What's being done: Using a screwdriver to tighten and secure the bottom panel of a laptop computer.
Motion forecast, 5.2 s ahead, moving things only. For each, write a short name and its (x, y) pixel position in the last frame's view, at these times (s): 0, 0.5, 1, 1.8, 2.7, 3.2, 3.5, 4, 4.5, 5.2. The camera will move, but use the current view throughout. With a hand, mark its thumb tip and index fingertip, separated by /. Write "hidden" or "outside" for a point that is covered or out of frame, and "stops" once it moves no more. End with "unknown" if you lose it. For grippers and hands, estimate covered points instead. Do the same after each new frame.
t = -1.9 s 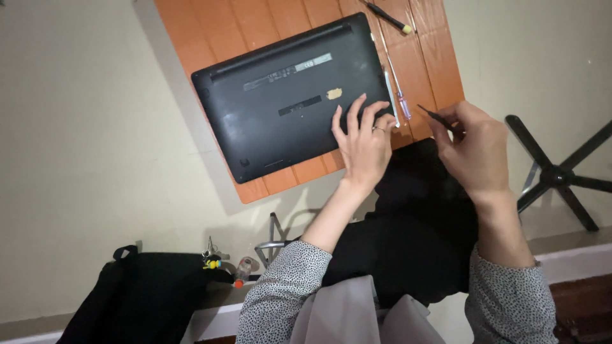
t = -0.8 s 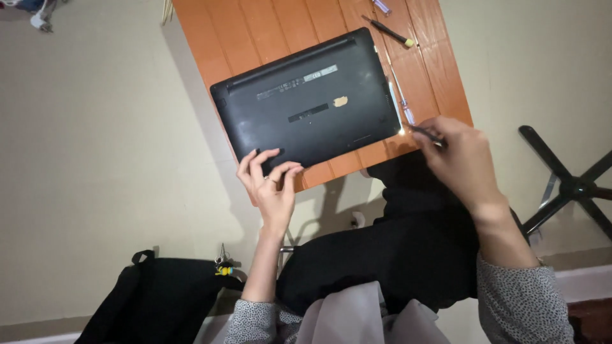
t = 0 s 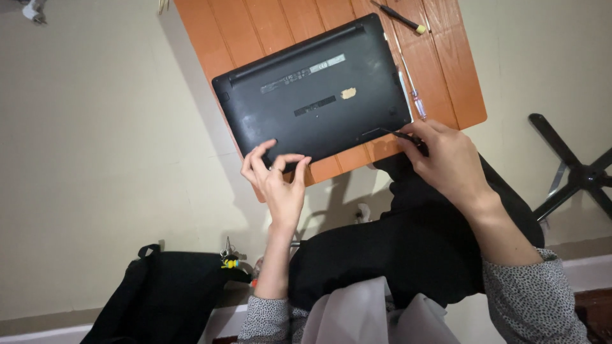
black precision screwdriver with blue cap: (411, 139) (363, 157) (328, 171) hidden hidden hidden hidden hidden (288, 162) (301, 146)
left hand: (309, 156)/(300, 161) (302, 153)/(259, 134) (302, 158)/(259, 134) (300, 160)/(262, 133) (302, 152)/(271, 140) (304, 155)/(303, 156) (300, 151)/(293, 149) (306, 160)/(303, 158) (304, 153)/(295, 157) (294, 161)/(298, 144)
right hand: (402, 144)/(402, 133) (355, 160)/(349, 154) (319, 173)/(313, 165) (317, 167)/(313, 167) (277, 174)/(264, 152) (282, 173)/(278, 141) (273, 183)/(264, 166) (288, 176)/(266, 155) (306, 159)/(311, 157) (304, 144)/(293, 138)

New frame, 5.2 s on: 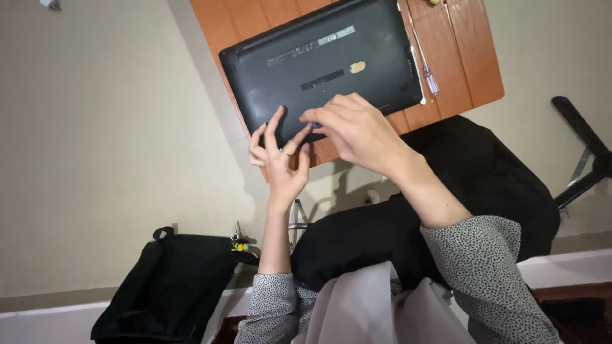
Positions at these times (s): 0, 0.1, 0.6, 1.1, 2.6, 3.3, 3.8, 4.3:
black precision screwdriver with blue cap: (315, 126) (315, 132) (324, 126) (340, 116) (354, 113) (385, 97) (482, 60) (516, 82)
left hand: (307, 143)/(312, 125) (305, 143)/(309, 126) (305, 141)/(303, 130) (312, 138)/(314, 137) (309, 137)/(309, 139) (312, 142)/(309, 143) (325, 141)/(322, 141) (364, 126)/(361, 125)
right hand: (318, 122)/(306, 117) (319, 123)/(313, 127) (330, 122)/(326, 123) (341, 113)/(337, 111) (348, 112)/(352, 106) (378, 91)/(383, 86) (496, 45)/(502, 45) (528, 77)/(537, 73)

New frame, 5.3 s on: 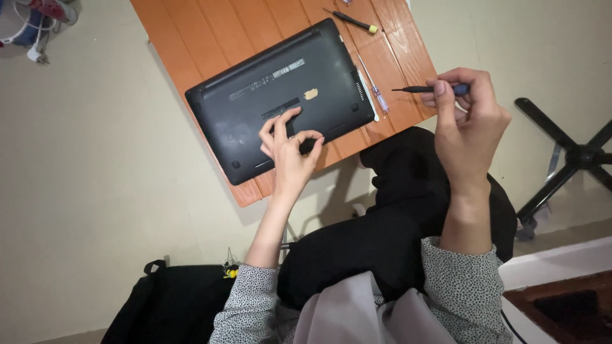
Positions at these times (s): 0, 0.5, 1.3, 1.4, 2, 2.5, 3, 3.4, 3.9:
black precision screwdriver with blue cap: (431, 89) (430, 87) (436, 87) (435, 87) (433, 84) (426, 82) (426, 78) (429, 76) (424, 85)
right hand: (437, 82)/(444, 78) (437, 80)/(443, 77) (443, 81)/(449, 77) (441, 80)/(448, 78) (448, 76)/(447, 72) (434, 75)/(432, 70) (435, 73)/(434, 67) (438, 70)/(433, 66) (430, 77)/(429, 71)

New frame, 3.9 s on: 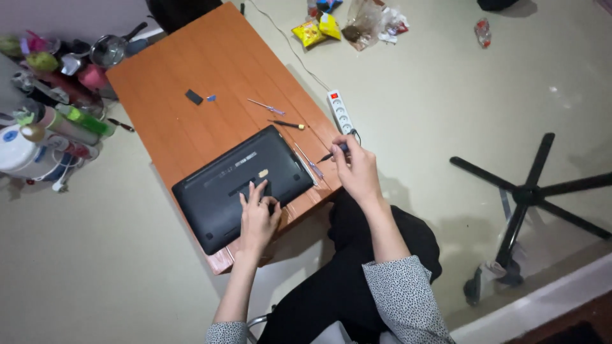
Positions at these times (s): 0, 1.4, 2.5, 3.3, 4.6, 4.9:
black precision screwdriver with blue cap: (333, 153) (337, 153) (330, 156) (321, 168) (315, 176) (319, 179)
left hand: (278, 208)/(274, 207) (303, 191)/(299, 191) (309, 188)/(307, 186) (309, 185)/(309, 181) stops
right hand: (334, 147)/(333, 144) (343, 147)/(339, 142) (331, 153)/(327, 145) (323, 166)/(318, 160) (319, 181)/(308, 166) (322, 176)/(322, 170)

